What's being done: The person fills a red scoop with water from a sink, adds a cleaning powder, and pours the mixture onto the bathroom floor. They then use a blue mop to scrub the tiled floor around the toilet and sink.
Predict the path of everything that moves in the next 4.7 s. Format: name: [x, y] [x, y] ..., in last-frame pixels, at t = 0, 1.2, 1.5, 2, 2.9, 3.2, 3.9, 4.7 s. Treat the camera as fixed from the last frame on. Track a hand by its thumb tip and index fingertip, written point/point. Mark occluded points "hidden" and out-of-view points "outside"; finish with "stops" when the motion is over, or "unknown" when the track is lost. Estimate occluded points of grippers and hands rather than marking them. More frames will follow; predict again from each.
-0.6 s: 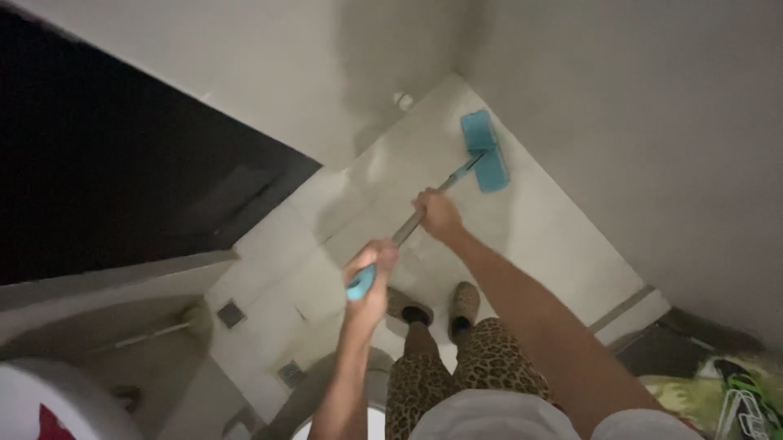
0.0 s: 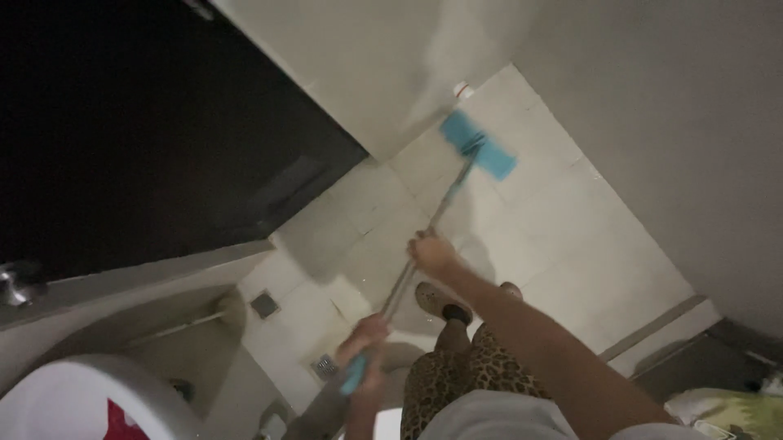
blue flat mop: [445, 204] [144, 77] [263, 271] [447, 221] [339, 101] outside outside [199, 74]
left hand: [379, 336]/[383, 334] [161, 195]/[186, 180] [315, 289]/[327, 244] [395, 203]/[393, 204] outside outside outside outside
right hand: [414, 255]/[415, 249] [261, 88]/[257, 85] [292, 189]/[290, 190] [393, 223]/[399, 225] [373, 41]/[365, 46] outside [361, 1]/outside [245, 34]/[246, 41]

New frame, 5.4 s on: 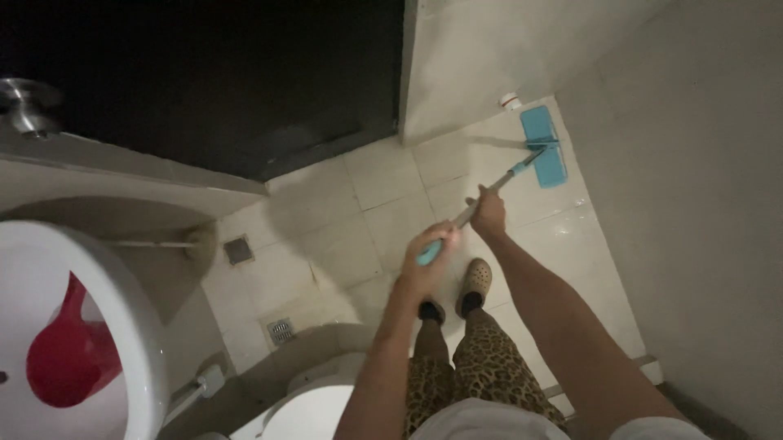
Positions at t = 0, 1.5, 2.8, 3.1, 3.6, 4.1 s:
blue flat mop: [505, 178] [290, 156] [187, 322] [185, 383] [234, 368] [248, 420]
left hand: [455, 235]/[458, 235] [307, 242]/[307, 239] [163, 403]/[177, 402] [155, 433]/[170, 430] [232, 436]/[243, 433] outside
right hand: [465, 199]/[477, 187] [356, 175]/[356, 170] [256, 316]/[256, 315] [242, 374]/[248, 366] [283, 351]/[286, 346] [303, 384]/[300, 382]

